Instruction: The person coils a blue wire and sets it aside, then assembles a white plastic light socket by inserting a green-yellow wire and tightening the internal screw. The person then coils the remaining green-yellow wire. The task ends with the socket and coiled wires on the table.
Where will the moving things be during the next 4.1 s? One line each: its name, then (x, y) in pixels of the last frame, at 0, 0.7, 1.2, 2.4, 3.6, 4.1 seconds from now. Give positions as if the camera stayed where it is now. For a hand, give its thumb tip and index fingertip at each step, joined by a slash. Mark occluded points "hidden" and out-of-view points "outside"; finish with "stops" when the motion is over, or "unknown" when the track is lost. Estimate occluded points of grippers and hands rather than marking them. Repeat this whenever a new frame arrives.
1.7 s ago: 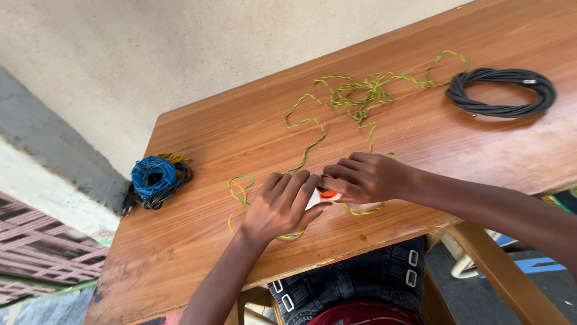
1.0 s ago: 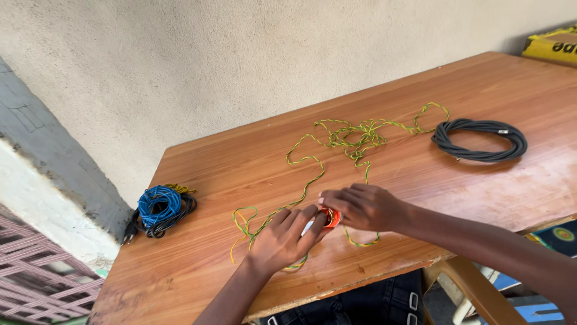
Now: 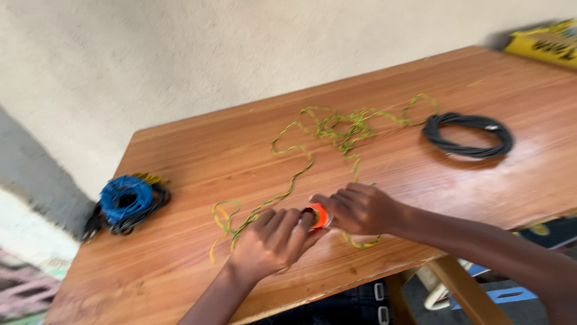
white light socket body with orange ring: (318, 216) (328, 227) (327, 225) (322, 219) (316, 221) (315, 219)
left hand: (320, 230)/(307, 215) (331, 247)/(319, 220) (331, 242)/(319, 219) (307, 233)/(319, 216) (323, 229)/(312, 204) (320, 231)/(304, 216)
right hand: (327, 223)/(318, 195) (326, 233)/(328, 198) (329, 233)/(327, 204) (325, 234)/(317, 203) (332, 227)/(330, 227) (331, 220)/(323, 221)

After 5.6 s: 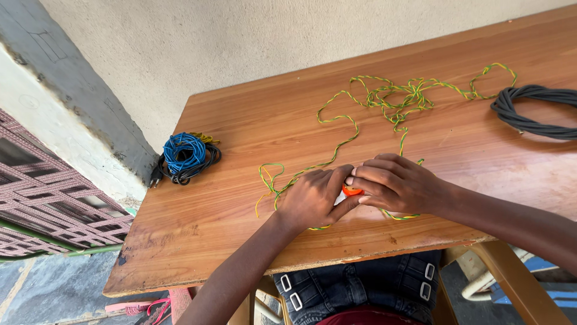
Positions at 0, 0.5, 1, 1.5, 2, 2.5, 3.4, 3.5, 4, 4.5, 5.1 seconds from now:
white light socket body with orange ring: (352, 189) (354, 183) (356, 184) (357, 181) (354, 182) (355, 181) (360, 186) (361, 187) (365, 191) stops
right hand: (360, 201)/(355, 180) (361, 195)/(353, 179) (362, 197)/(354, 175) (362, 199)/(356, 181) (362, 200)/(352, 181) (363, 199)/(360, 179) (369, 194)/(374, 190) (372, 192)/(374, 192) (368, 193)/(370, 199) (367, 193)/(366, 197) (367, 189)/(363, 198)

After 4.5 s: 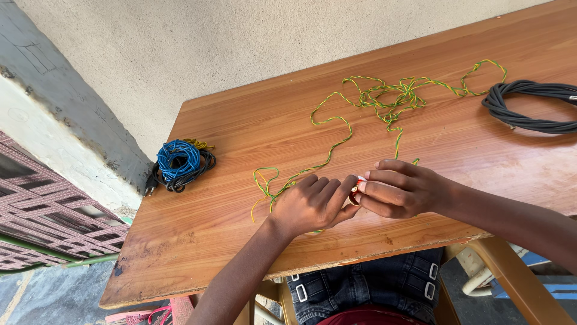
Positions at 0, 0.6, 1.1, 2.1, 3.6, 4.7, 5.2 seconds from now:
left hand: (358, 199)/(347, 177) (356, 201)/(350, 175) (355, 203)/(345, 182) (361, 205)/(346, 183) (361, 212)/(354, 186) (357, 211)/(355, 188) (358, 210)/(349, 185)
right hand: (361, 193)/(359, 197) (360, 189)/(356, 198) (362, 193)/(352, 197) (365, 194)/(364, 195) (364, 206)/(368, 207) (366, 206)/(376, 212) (364, 201)/(363, 202)

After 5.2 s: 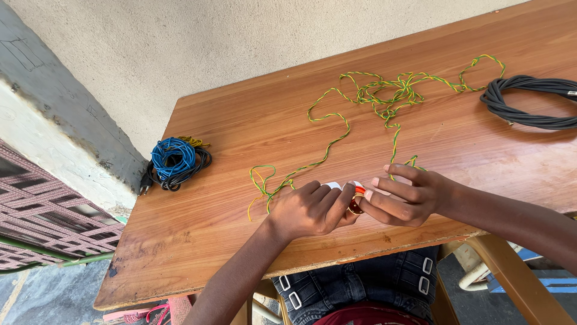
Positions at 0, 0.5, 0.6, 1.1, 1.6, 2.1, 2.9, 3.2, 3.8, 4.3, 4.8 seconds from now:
white light socket body with orange ring: (357, 196) (354, 191) (351, 190) (356, 194) (335, 168) (263, 131) (406, 128) (407, 130) (359, 153) (364, 165) (365, 173)
white plastic socket cap: (333, 187) (333, 187) (333, 187) (333, 187) (333, 187) (333, 187) (320, 173) (326, 154) (361, 143) (351, 147) (340, 155)
left hand: (356, 208)/(347, 183) (357, 203)/(348, 178) (356, 204)/(346, 178) (357, 208)/(346, 183) (338, 175)/(329, 157) (272, 140)/(255, 129) (335, 197)/(331, 176) (332, 177)/(326, 162) (344, 183)/(340, 151) (353, 193)/(346, 156) (359, 199)/(353, 155)
right hand: (362, 200)/(361, 201) (363, 189)/(356, 191) (362, 189)/(353, 190) (363, 204)/(352, 191) (366, 205)/(357, 153) (374, 140)/(378, 132) (438, 92)/(420, 64) (419, 138)/(419, 122) (373, 168)/(362, 139) (376, 177)/(363, 152) (376, 184)/(364, 158)

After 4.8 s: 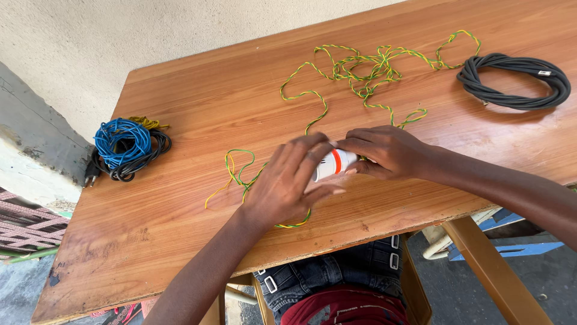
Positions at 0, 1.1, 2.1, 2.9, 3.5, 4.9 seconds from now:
white light socket body with orange ring: (341, 161) (349, 147) (352, 150) (334, 161) (337, 164) (340, 161)
white plastic socket cap: (325, 165) (335, 154) (336, 163) (318, 165) (322, 166) (325, 165)
left hand: (336, 191)/(329, 144) (317, 176)/(340, 149) (313, 183)/(360, 157) (329, 177)/(307, 156) (327, 184)/(320, 154) (336, 178)/(311, 138)
right hand: (352, 171)/(339, 144) (353, 153)/(335, 142) (361, 155)/(340, 141) (348, 173)/(335, 145) stops

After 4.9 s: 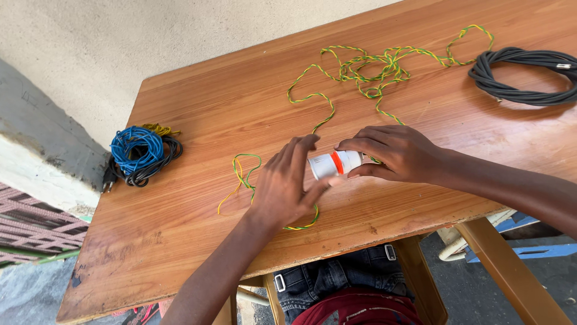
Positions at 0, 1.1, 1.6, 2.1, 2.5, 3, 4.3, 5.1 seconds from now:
left hand: (338, 179)/(312, 139) (338, 186)/(320, 145) (320, 176)/(326, 152) (335, 181)/(317, 149) (329, 182)/(311, 138) (334, 182)/(309, 132) (327, 182)/(324, 145) (332, 184)/(317, 144)
right hand: (355, 176)/(343, 148) (356, 170)/(350, 141) stops

